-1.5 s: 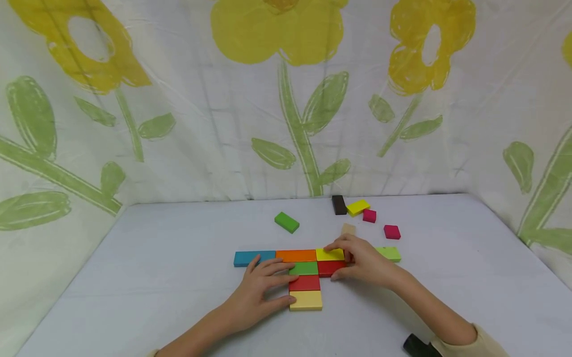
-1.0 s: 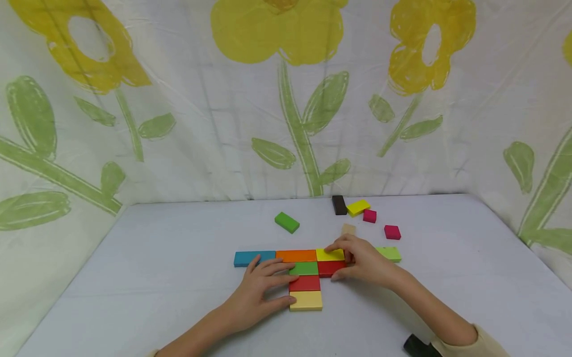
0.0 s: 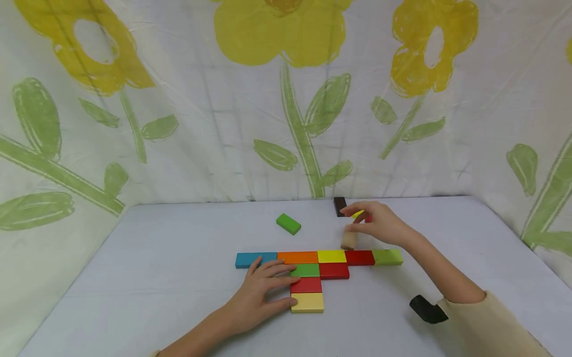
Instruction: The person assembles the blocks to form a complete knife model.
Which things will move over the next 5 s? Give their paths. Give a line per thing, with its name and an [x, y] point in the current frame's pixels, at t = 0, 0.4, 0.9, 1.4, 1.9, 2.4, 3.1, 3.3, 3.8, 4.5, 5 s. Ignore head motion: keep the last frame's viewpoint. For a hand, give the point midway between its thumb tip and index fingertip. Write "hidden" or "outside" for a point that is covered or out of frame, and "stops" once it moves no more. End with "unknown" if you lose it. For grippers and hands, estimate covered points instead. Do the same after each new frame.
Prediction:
yellow rectangular block: [358, 213] [358, 213] [358, 209] [359, 209] [359, 208] [359, 207] [358, 206] [356, 210] [351, 222] [343, 254] [339, 270]
right hand: [341, 222] [349, 201] [353, 203] [351, 209] [351, 210] [352, 208] [351, 208] [349, 212] [343, 225] [332, 255] [327, 273]

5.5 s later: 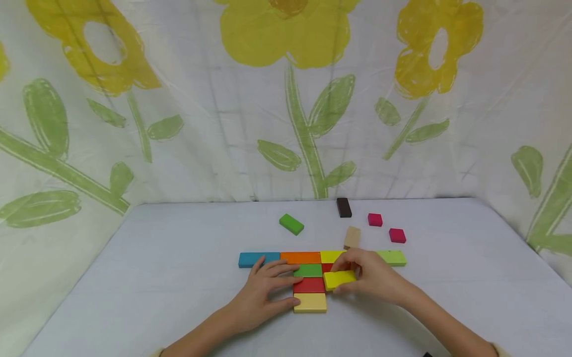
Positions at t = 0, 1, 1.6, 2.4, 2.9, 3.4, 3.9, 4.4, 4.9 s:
right hand: [328, 283] [328, 290] [328, 289] [330, 270] [316, 240] [300, 225] [290, 218] [286, 220] [284, 223]

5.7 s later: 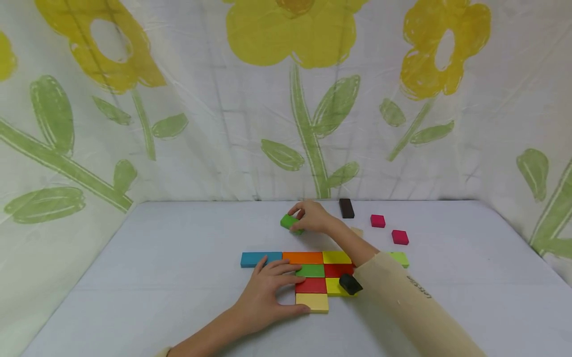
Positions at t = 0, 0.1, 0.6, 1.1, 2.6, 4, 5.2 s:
green rectangular block: [292, 223] [293, 223] [299, 226] [315, 232] [350, 288] [345, 302] [344, 303]
right hand: [285, 222] [286, 222] [292, 225] [309, 232] [342, 288] [337, 304] [342, 290]

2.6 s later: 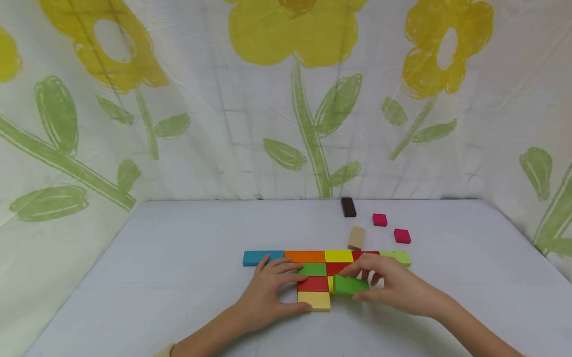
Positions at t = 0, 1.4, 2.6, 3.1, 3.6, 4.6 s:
green rectangular block: [351, 287] [346, 301] stops
right hand: [343, 287] [339, 303] [344, 288] [345, 265] [348, 240] [348, 238]

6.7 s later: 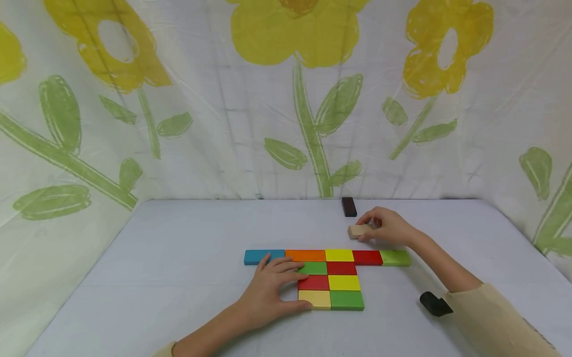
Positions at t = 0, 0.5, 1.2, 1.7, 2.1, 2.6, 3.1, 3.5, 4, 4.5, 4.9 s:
tan wooden block: [360, 231] [365, 230] [371, 250] [370, 262] [370, 265] [370, 267] stops
right hand: [354, 233] [359, 233] [364, 252] [364, 264] [363, 268] [363, 271] [362, 273] [361, 272] [362, 269] [361, 269] [354, 257]

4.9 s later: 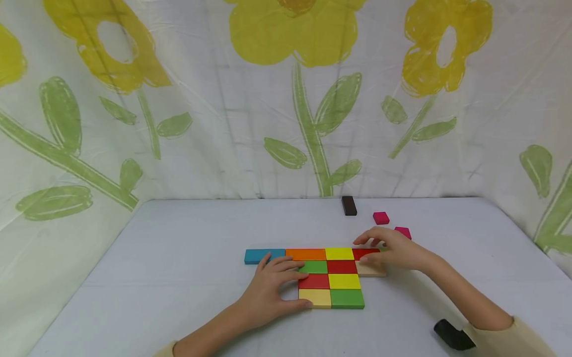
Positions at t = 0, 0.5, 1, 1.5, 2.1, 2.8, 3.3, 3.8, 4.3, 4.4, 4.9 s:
dark brown block: [349, 205] [349, 205] [349, 205] [349, 205] [349, 205] [347, 207] [347, 209] [347, 207] [349, 213] [350, 215] [353, 232]
right hand: [354, 255] [350, 256] [350, 256] [347, 224] [346, 204] [344, 205] [341, 207] [342, 205] [344, 211] [343, 213] [346, 231]

